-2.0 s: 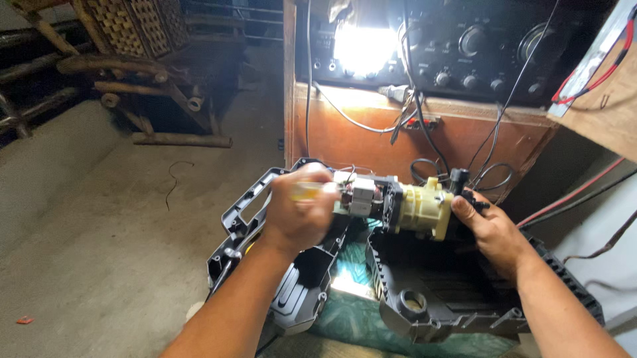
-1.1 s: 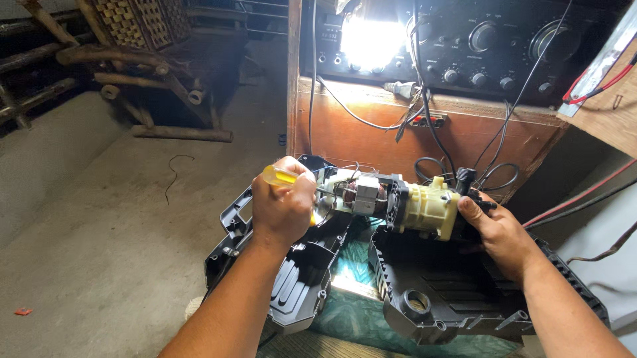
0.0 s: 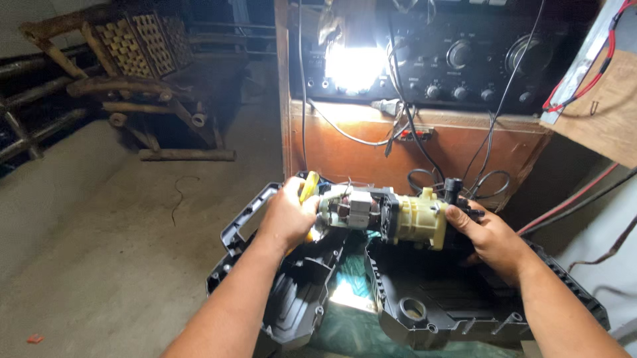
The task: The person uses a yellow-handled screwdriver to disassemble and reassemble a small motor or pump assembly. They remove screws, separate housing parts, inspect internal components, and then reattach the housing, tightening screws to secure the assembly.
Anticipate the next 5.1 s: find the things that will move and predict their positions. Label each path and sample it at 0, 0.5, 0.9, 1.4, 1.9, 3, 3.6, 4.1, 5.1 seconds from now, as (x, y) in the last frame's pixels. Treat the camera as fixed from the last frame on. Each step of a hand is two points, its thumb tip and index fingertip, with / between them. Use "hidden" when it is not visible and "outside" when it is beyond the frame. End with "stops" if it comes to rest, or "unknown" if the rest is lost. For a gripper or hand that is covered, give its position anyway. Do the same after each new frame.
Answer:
yellow-handled screwdriver: (309, 191) (308, 195) (307, 195) (312, 203) (304, 258) stops
left hand: (317, 198)/(306, 186) (327, 197)/(321, 203) (327, 192)/(323, 196) (332, 207)/(321, 201) (348, 214)/(313, 165) (374, 215)/(341, 186) (329, 192)/(328, 166) (346, 203)/(338, 200) (343, 201)/(342, 200)
right hand: (449, 206)/(443, 205) (435, 209)/(425, 189) (402, 233)/(404, 168) (388, 238)/(399, 172) (383, 237)/(402, 169) (382, 240)/(400, 177) (388, 237)/(405, 175) stops

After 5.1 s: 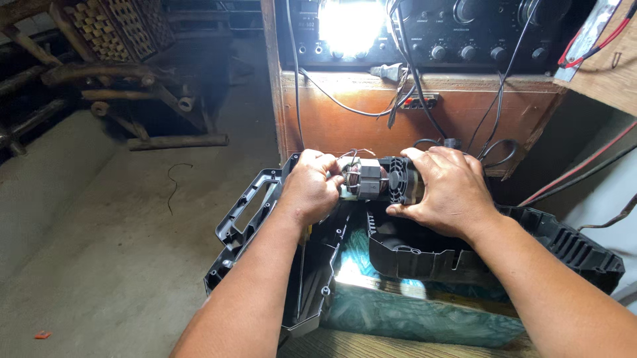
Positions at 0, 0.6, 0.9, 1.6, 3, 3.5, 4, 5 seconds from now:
left hand: (341, 180)/(340, 179) (340, 183)/(341, 177) (338, 182)/(341, 178) (337, 179)/(341, 177) (337, 182)/(338, 178) (339, 190)/(340, 185) (339, 179)/(339, 176) (337, 198)/(341, 181)

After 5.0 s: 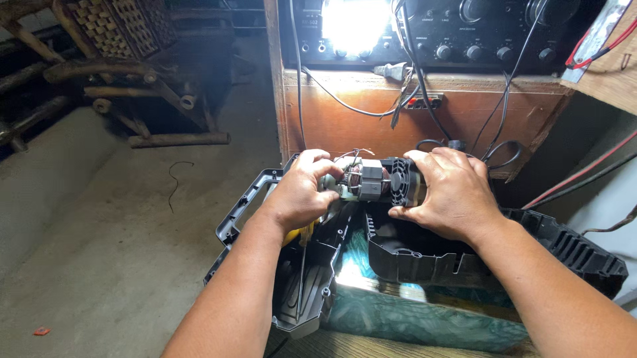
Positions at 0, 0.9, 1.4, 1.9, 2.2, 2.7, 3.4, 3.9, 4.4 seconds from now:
yellow-handled knife: (294, 235) (296, 229) (291, 235) (312, 211) (313, 210) (310, 211) (307, 211) (304, 206) (300, 203)
left hand: (338, 198)/(342, 181) (309, 201)/(301, 194) (308, 240)/(303, 213) (299, 227)/(298, 210) (302, 225)/(298, 216) (300, 220)/(294, 206) (300, 224)/(293, 214) (289, 219)/(292, 210) (286, 220)/(285, 212)

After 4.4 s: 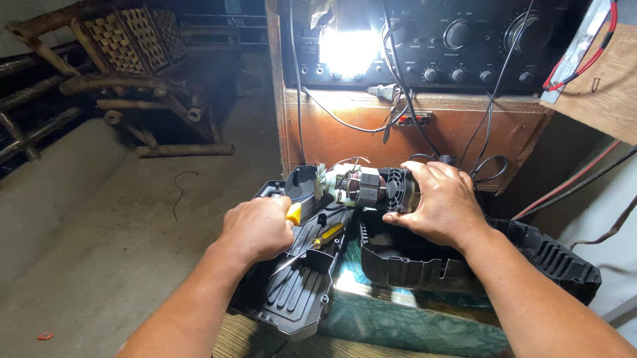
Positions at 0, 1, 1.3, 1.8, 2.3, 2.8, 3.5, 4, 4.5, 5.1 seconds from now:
motor and pump assembly: (393, 189) (395, 184) (398, 186) (402, 180) (404, 179) (407, 180) (414, 192) (415, 194) stops
yellow-handled knife: (297, 212) (303, 209) (306, 210) (279, 212) (238, 207) (231, 198) (256, 200) (296, 184) (312, 180) (312, 182)
left hand: (284, 227)/(284, 220) (287, 234)/(298, 209) (291, 237)/(305, 204) (260, 239)/(284, 207) (224, 236)/(236, 207) (214, 236)/(223, 210) (233, 228)/(245, 209) (277, 196)/(281, 180) (294, 189)/(302, 178) (293, 215)/(300, 207)
right hand: (385, 223)/(406, 165) (389, 216)/(409, 159) (392, 218)/(411, 161) (393, 210)/(417, 155) (394, 209)/(419, 157) (400, 212)/(423, 159) (410, 221)/(427, 167) (411, 223)/(427, 172) stops

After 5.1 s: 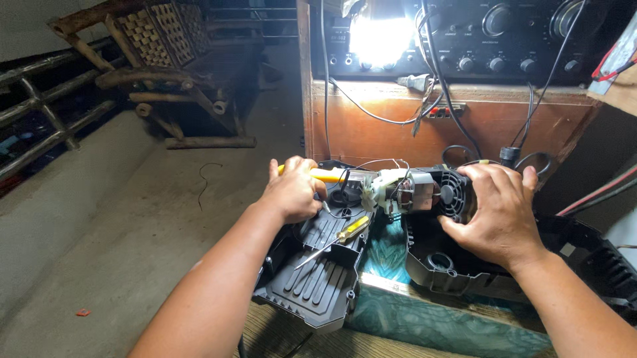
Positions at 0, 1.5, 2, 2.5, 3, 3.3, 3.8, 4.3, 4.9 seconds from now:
motor and pump assembly: (448, 194) (447, 196) (447, 195) (448, 191) (457, 192) (448, 198) (454, 195) (456, 200) (455, 213)
yellow-handled knife: (339, 176) (342, 182) (342, 179) (349, 176) (359, 178) stops
left hand: (316, 209)/(324, 201) (306, 211)/(311, 200) (309, 203)/(311, 199) (315, 190)/(321, 180) (345, 121)/(339, 98) (360, 125)/(358, 106) (406, 173)/(403, 159) (434, 188)/(432, 164) (426, 225)/(428, 175)
right hand: (442, 223)/(463, 168) (443, 224)/(464, 169) (441, 224)/(463, 170) (444, 223)/(464, 164) (463, 195)/(481, 147) (459, 194)/(479, 163) (470, 196)/(484, 174) (523, 177)/(505, 183) (531, 199)/(517, 181)

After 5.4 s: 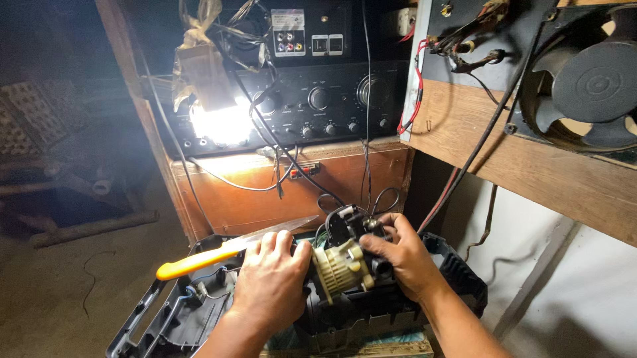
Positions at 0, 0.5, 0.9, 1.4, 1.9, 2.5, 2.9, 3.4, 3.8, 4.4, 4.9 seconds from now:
motor and pump assembly: (328, 271) (334, 278) (325, 275) (313, 276) (319, 272) (320, 266) (315, 256) (316, 253) (323, 253) (342, 248) (341, 249)
left hand: (299, 289)/(305, 247) (334, 281)/(338, 256) (316, 259)/(330, 241) (299, 317)/(285, 267) (297, 318)/(296, 250) (303, 314)/(301, 241) (307, 310)/(293, 243) (308, 304)/(301, 252) (311, 300)/(305, 252) (341, 233)/(340, 217) (340, 238)/(340, 222)
right hand: (367, 238)/(373, 227) (358, 258)/(352, 236) (334, 263)/(351, 241) (336, 258)/(353, 237) (369, 217)/(363, 228) (366, 251)/(354, 237) (364, 263)/(355, 250) (370, 272)/(365, 219) (357, 274)/(366, 222) (359, 275)/(374, 224) (358, 271)/(369, 226)

